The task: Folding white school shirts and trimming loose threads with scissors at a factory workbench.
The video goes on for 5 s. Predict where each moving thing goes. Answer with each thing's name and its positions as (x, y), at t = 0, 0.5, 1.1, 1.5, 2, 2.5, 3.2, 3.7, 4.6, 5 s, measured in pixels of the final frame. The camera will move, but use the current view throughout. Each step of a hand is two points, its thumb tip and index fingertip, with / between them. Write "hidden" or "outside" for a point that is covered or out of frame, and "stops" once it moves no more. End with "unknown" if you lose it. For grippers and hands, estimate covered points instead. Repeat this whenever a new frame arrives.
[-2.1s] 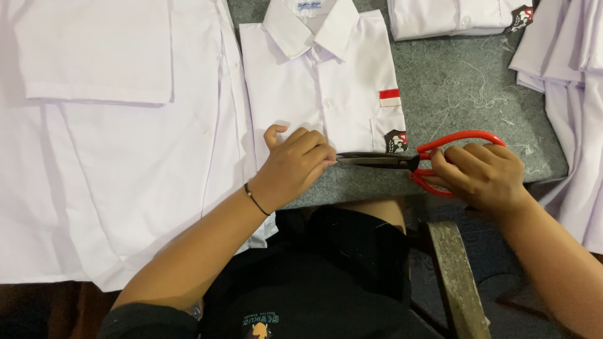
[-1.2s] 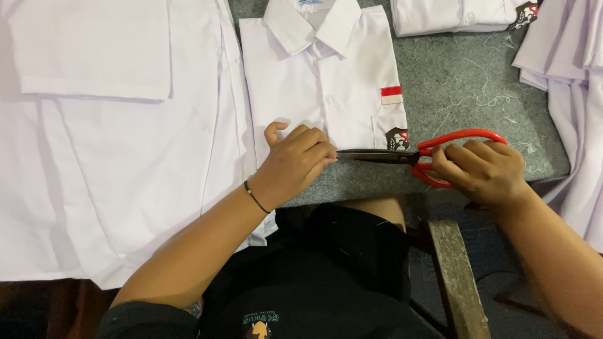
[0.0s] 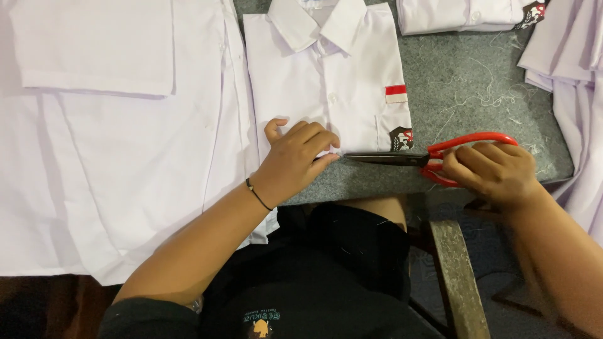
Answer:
red-handled scissors: (432, 160) (469, 130) (463, 103) (456, 96) stops
left hand: (335, 153)/(333, 152) (333, 149)/(338, 156) (320, 132)/(320, 144) (320, 161)/(310, 162) (327, 159)/(329, 142) (328, 155)/(326, 146) (274, 164)/(304, 144) (279, 205)/(292, 192) (356, 104)/(352, 58) (343, 114)/(332, 67)
right hand: (431, 156)/(454, 161) (456, 143)/(484, 119) (455, 114)/(483, 110) (460, 110)/(475, 99) (347, 160)/(347, 148) (340, 149)/(341, 148) (391, 123)/(412, 97) (407, 149)/(410, 126) (366, 64)/(369, 36) (381, 62)/(381, 40)

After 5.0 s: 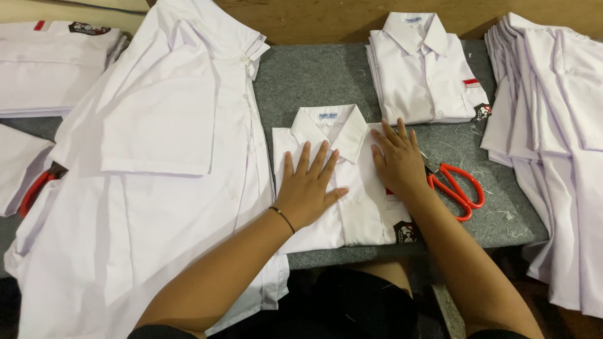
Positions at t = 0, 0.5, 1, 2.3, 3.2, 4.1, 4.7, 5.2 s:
folded white school shirt: (339, 182) (339, 182) (341, 183) (333, 169) (327, 166) (325, 162) stops
left hand: (347, 189)/(336, 153) (321, 262)/(313, 213) (282, 190)/(264, 171) (306, 166)/(301, 131) (350, 204)/(339, 162) (294, 108)/(291, 104) (295, 100)/(295, 97) (294, 104)/(294, 96)
right hand: (374, 148)/(372, 132) (374, 241)/(380, 194) (400, 178)/(403, 166) (381, 157)/(390, 134) (317, 117)/(318, 112) (318, 108)/(320, 114) stops

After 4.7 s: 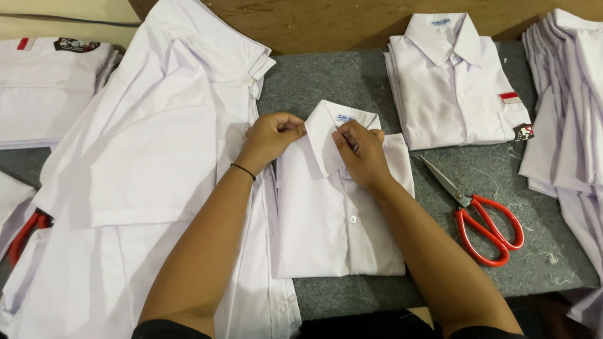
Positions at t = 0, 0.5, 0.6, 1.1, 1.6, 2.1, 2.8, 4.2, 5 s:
left hand: (308, 128)/(307, 122) (307, 133)/(307, 121) (303, 130)/(306, 125) (289, 128)/(294, 134) (289, 130)/(281, 140) (335, 169)/(341, 141) (295, 141)/(288, 116) (330, 143)/(304, 117) (354, 252)/(350, 206)
right hand: (336, 135)/(339, 139) (337, 135)/(338, 140) (336, 136)/(340, 140) (336, 136)/(340, 140) (354, 136)/(354, 129) (394, 136)/(391, 135) (407, 133)/(402, 130) (376, 128)/(393, 101) (345, 234)/(345, 197)

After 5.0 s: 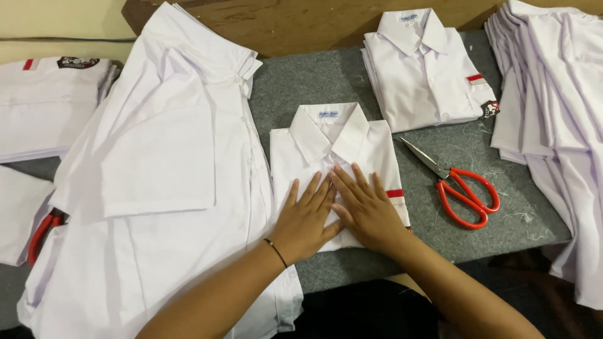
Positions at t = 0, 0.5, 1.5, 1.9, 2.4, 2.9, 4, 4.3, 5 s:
folded white school shirt: (334, 182) (334, 182) (334, 182) (334, 182) (334, 182) (334, 182) (363, 175) (350, 195) (341, 197)
left hand: (343, 222)/(336, 182) (324, 246)/(310, 199) (308, 235)/(262, 195) (325, 236)/(283, 193) (324, 253)/(288, 206) (292, 228)/(265, 208) (291, 181)/(265, 158) (275, 188)/(265, 142) (338, 259)/(345, 234)
right hand: (334, 208)/(331, 175) (371, 228)/(378, 188) (390, 228)/(408, 194) (372, 240)/(383, 199) (365, 247)/(374, 205) (323, 253)/(316, 217) (432, 192)/(439, 168) (426, 227)/(451, 195) (412, 216)/(425, 196)

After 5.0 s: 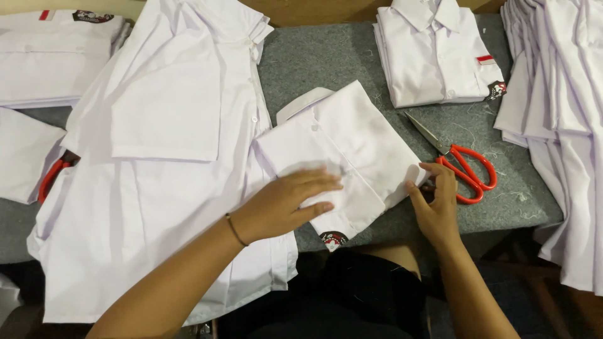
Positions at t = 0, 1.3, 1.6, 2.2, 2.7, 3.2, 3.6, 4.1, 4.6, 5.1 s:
left hand: (332, 209)/(341, 189) (257, 160)/(264, 148) (262, 156)/(270, 145) (229, 148)/(240, 137) (234, 148)/(246, 140) (296, 176)/(302, 158) (343, 247)/(346, 203) (336, 254)/(348, 203) stops
right hand: (409, 184)/(423, 166) (287, 238)/(279, 196) (275, 313)/(240, 251) (260, 216)/(241, 178) (266, 185)/(252, 166) (322, 217)/(313, 182) (399, 154)/(420, 114) (365, 198)/(350, 159) (353, 162)/(336, 142) (388, 131)/(385, 106)

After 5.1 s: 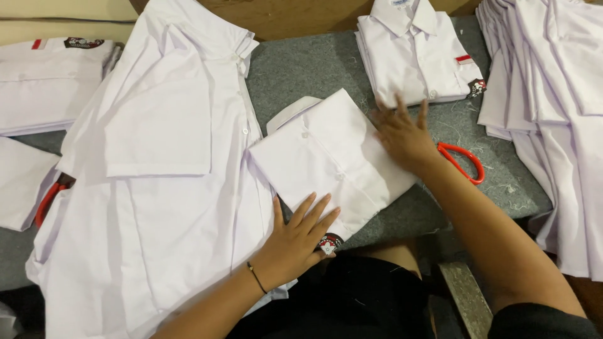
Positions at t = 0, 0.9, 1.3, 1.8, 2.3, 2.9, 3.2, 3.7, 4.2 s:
folded white school shirt: (334, 167) (349, 119) (359, 153) (356, 154) (337, 147) (327, 165) stops
left hand: (331, 255)/(337, 210) (275, 173)/(268, 159) (289, 160)/(267, 143) (293, 167)/(310, 165) (277, 122)/(263, 103) (275, 128)/(257, 115) (269, 122)/(265, 118) (273, 114)/(271, 112) (276, 122)/(257, 113)
right hand: (375, 133)/(370, 110) (391, 136)/(393, 127) (409, 163)/(395, 160) (404, 173)/(380, 166) (376, 197)/(367, 180) (391, 149)/(390, 152) (373, 112)/(376, 111) (376, 105)/(377, 103) (375, 114)/(382, 113)

